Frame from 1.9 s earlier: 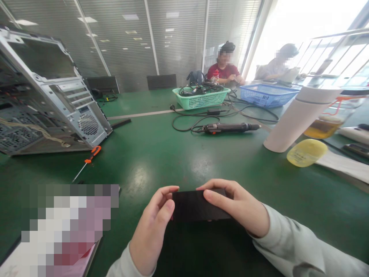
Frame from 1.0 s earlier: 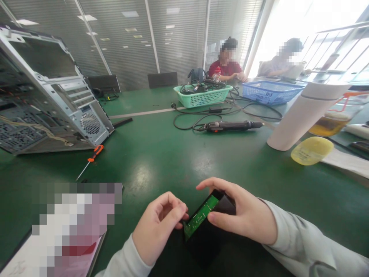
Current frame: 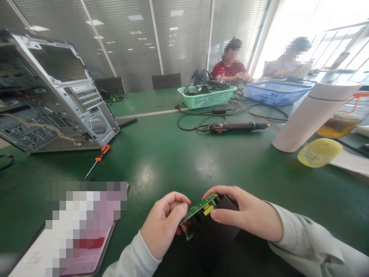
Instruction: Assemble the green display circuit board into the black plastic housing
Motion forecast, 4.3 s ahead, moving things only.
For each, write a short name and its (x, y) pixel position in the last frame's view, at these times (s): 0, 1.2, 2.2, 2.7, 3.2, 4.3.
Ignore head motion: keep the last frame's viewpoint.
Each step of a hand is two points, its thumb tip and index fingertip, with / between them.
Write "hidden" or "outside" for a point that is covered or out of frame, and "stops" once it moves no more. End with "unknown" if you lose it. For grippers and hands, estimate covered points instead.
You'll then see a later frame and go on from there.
black plastic housing: (214, 229) (214, 187) hidden hidden (368, 206) (368, 206)
green display circuit board: (199, 210) (166, 185) (165, 186) (174, 187) (191, 202) hidden
left hand: (189, 204)/(189, 207) (163, 181)/(180, 183) (162, 180)/(180, 184) (166, 184)/(180, 186) (196, 209)/(191, 195) (173, 192)/(173, 181)
right hand: (209, 213)/(203, 206) (217, 186)/(197, 197) unknown

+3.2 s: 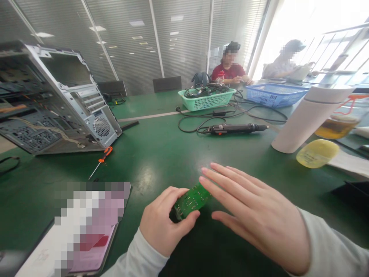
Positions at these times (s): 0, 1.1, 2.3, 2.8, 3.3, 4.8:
black plastic housing: (354, 199) (354, 199) hidden hidden (262, 201) (205, 195)
green display circuit board: (192, 202) hidden hidden hidden (258, 198) (203, 193)
left hand: (197, 208)/(192, 195) (175, 192)/(175, 181) (173, 194)/(174, 182) (173, 195)/(174, 183) (172, 191)/(174, 182) (185, 195)/(187, 185)

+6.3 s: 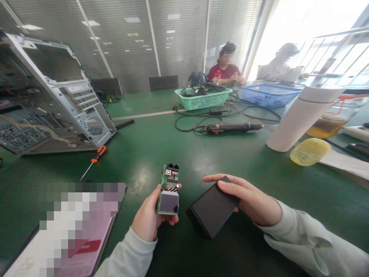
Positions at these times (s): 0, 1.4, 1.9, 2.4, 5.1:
black plastic housing: (213, 208) (248, 186) (271, 191) (328, 203) hidden
green display circuit board: (169, 190) (163, 186) (169, 189) (181, 192) hidden
left hand: (167, 182)/(181, 188) (159, 183)/(176, 182) (160, 186)/(175, 184) (181, 197)/(178, 180) (174, 198)/(178, 186)
right hand: (216, 182)/(203, 180) (256, 196)/(246, 171) unknown

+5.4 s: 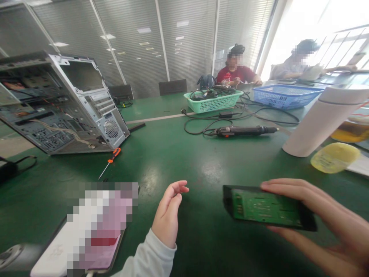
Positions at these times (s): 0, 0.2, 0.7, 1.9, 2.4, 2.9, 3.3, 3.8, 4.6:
black plastic housing: (268, 208) (214, 208) (224, 204) (219, 202) (223, 219) (228, 233) (229, 235) (228, 236) (238, 191)
green display circuit board: (266, 209) (211, 208) hidden (217, 200) (215, 201) (214, 206) (213, 212) (197, 193) (189, 183)
left hand: (179, 193)/(185, 184) (174, 191)/(181, 182) (175, 188)/(184, 185) (198, 208)/(198, 194) (198, 201)/(196, 200) (204, 208)/(205, 203) (210, 218)/(207, 226) (186, 188)/(191, 213) (179, 186)/(192, 202)
right hand: (280, 218)/(267, 190) (224, 208)/(215, 194) (221, 188)/(223, 201) (225, 206)/(219, 187) (224, 212)/(218, 187) (226, 208)/(220, 194) (225, 212)/(217, 195) (224, 212)/(214, 188) (234, 191)/(219, 201)

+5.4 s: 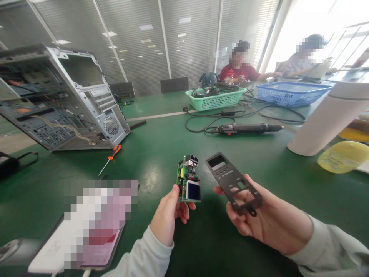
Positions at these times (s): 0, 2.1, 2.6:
green display circuit board: (189, 180) (205, 199) (205, 221)
left hand: (178, 182)/(192, 200) (191, 189)/(194, 210) (190, 192)/(188, 224)
right hand: (241, 181)/(220, 196) (285, 210)/(278, 175) (206, 203)/(206, 226)

